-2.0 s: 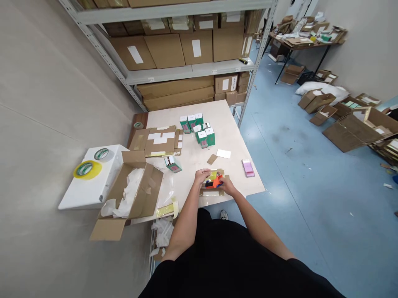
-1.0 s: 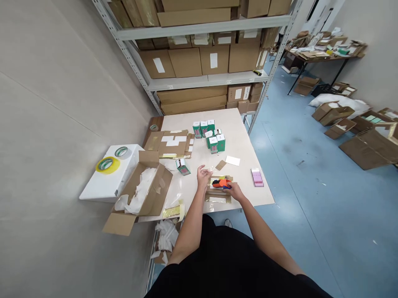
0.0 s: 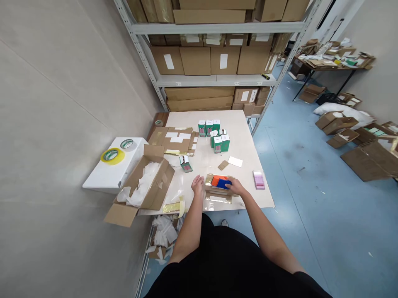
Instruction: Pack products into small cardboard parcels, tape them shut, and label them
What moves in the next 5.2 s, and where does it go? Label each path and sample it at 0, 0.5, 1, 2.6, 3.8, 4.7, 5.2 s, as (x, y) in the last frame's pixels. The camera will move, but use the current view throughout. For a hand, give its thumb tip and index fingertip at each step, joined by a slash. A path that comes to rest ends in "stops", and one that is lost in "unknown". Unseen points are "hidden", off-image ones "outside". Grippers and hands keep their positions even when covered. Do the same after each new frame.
orange and blue tape dispenser: (221, 182) (218, 181) (216, 180) (216, 179) (251, 186) (244, 184) (254, 187)
left hand: (204, 176)/(200, 176) (203, 180)/(199, 179) (203, 181)/(201, 180) (213, 191)/(210, 178) (214, 189)/(210, 176) (215, 183)/(209, 176) (214, 183)/(210, 175)
right hand: (226, 185)/(224, 181) (220, 179)/(220, 178) (219, 178)/(220, 178) (218, 177)/(220, 178) (252, 185)/(257, 188) (245, 183)/(246, 183) (245, 185)/(244, 185)

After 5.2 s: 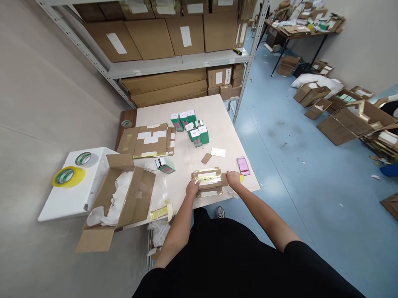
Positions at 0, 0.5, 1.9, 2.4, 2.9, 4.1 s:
orange and blue tape dispenser: (238, 178) (228, 175) (231, 179) stops
small cardboard parcel box: (208, 181) (206, 183) (197, 182) (198, 183) (200, 179) (201, 181)
left hand: (199, 182)/(194, 174) (196, 183)/(190, 175) (182, 180)/(180, 183) (190, 187)/(181, 183) (184, 185)/(180, 183) (198, 189)/(196, 192)
right hand: (230, 177)/(229, 177) (231, 183)/(229, 177) (210, 172)/(211, 172) (209, 182)/(211, 176) (214, 176)/(213, 173) (212, 186)/(211, 185)

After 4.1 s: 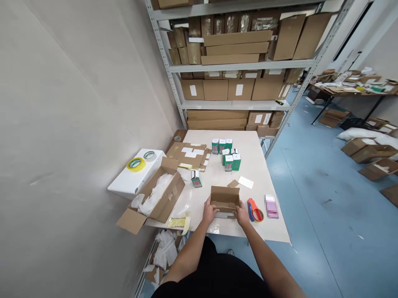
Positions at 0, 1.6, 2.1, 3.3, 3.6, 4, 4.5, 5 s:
small cardboard parcel box: (225, 201) (167, 223) (169, 224) (229, 194) (226, 198) stops
left hand: (220, 209)/(218, 210) (167, 241)/(166, 240) (168, 241)/(167, 240) (222, 205)/(221, 203) (219, 204)/(219, 199) (193, 183)/(192, 177) (194, 178)/(189, 173) (192, 173)/(190, 167)

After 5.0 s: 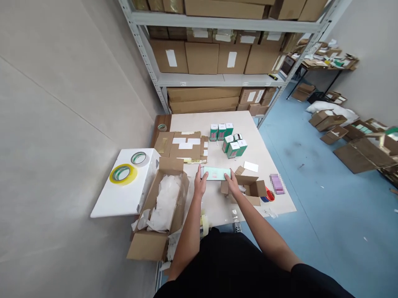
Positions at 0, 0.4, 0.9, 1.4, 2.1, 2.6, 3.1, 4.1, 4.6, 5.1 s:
small cardboard parcel box: (246, 190) (246, 190) (250, 189) (252, 194) (217, 208) (200, 217) (199, 220) (244, 195) (239, 188) (235, 189)
green and white product box: (216, 174) (243, 182) (247, 187) (248, 194) (215, 212) (201, 216) (201, 217) (238, 198) (237, 189) (234, 188)
piece of white packing foam: hidden hidden hidden hidden hidden hidden (172, 189) (241, 193) (234, 186) (232, 186)
left hand: (206, 173)/(200, 165) (231, 179)/(226, 174) (239, 203)/(233, 188) (242, 203)/(240, 203) (218, 221)/(217, 222) (205, 231)/(205, 231) (204, 234)/(204, 233) (237, 208)/(236, 207) (229, 197)/(229, 195) (223, 195)/(217, 185)
right hand: (225, 174)/(228, 169) (254, 183)/(258, 177) (263, 188)/(262, 179) (262, 189)/(258, 180) (215, 200)/(207, 193) (177, 193)/(175, 196) (169, 187)/(166, 189) (246, 192)/(242, 183) (251, 185)/(248, 176) (253, 188)/(255, 179)

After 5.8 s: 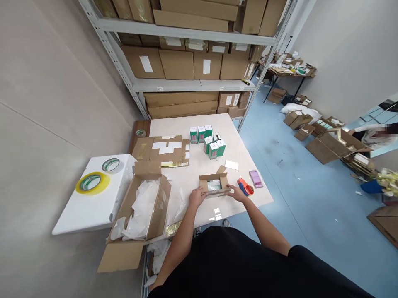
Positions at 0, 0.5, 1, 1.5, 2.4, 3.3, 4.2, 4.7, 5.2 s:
orange and blue tape dispenser: (245, 187) (245, 187) (245, 187) (244, 186) (221, 185) (219, 184) stops
left hand: (207, 193)/(204, 189) (208, 190)/(205, 175) (211, 193)/(208, 186) (214, 199)/(207, 185) (212, 202)/(212, 187) (214, 178)/(214, 179) (197, 187)/(198, 187) (199, 189)/(199, 191) (205, 191)/(199, 188)
right hand: (227, 194)/(226, 185) (225, 187)/(231, 177) (238, 184)/(240, 176) (241, 191)/(242, 188) (222, 191)/(220, 187) (218, 189)/(218, 184) (219, 188)/(222, 185) stops

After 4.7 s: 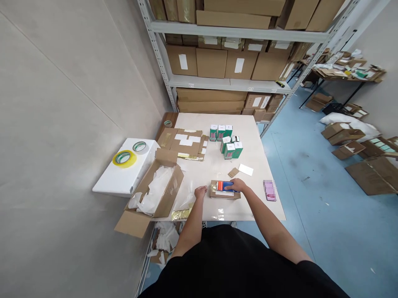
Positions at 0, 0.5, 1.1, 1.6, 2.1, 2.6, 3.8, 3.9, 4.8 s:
orange and blue tape dispenser: (225, 186) (225, 185) (224, 186) (234, 186) (249, 189) (256, 191) (232, 187) (222, 184) (232, 184)
small cardboard parcel box: (224, 191) (224, 190) (224, 191) (225, 189) (227, 189) (231, 190) (215, 186) (216, 186) (224, 187)
left hand: (207, 185)/(207, 187) (213, 188)/(207, 184) (217, 194)/(216, 180) (217, 193)/(214, 179) (219, 193)/(216, 179) (222, 194)/(219, 181) (206, 191)/(205, 179) unknown
right hand: (224, 189)/(229, 188) (224, 189)/(229, 188) (223, 186)/(230, 185) (234, 186)/(240, 185) (248, 189)/(254, 189) (256, 191)/(263, 191) (233, 185)/(239, 189) (225, 182)/(230, 186) (231, 183)/(238, 184)

